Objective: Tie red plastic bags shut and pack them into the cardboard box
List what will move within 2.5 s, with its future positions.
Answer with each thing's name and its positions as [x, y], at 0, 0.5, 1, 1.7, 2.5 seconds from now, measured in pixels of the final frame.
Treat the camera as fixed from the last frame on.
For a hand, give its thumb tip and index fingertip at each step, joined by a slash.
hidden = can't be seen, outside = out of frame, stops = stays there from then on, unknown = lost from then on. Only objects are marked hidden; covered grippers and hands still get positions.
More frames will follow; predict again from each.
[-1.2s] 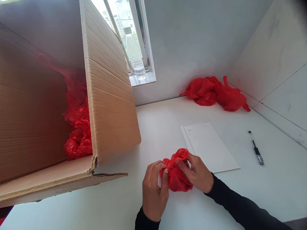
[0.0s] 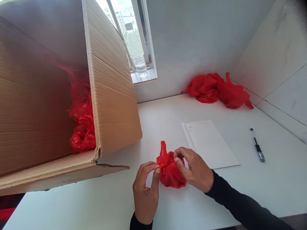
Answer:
red plastic bag: [171, 170] [174, 169] [172, 163] [172, 166] [172, 168]
left hand: [160, 172]/[162, 166] [162, 173]/[166, 169] [155, 164]/[154, 162] [162, 170]/[157, 160] [159, 175]/[157, 174]
right hand: [177, 162]/[176, 164] [178, 161]/[177, 162] [180, 157]/[179, 158] [181, 162]/[174, 155] [187, 156]/[186, 158]

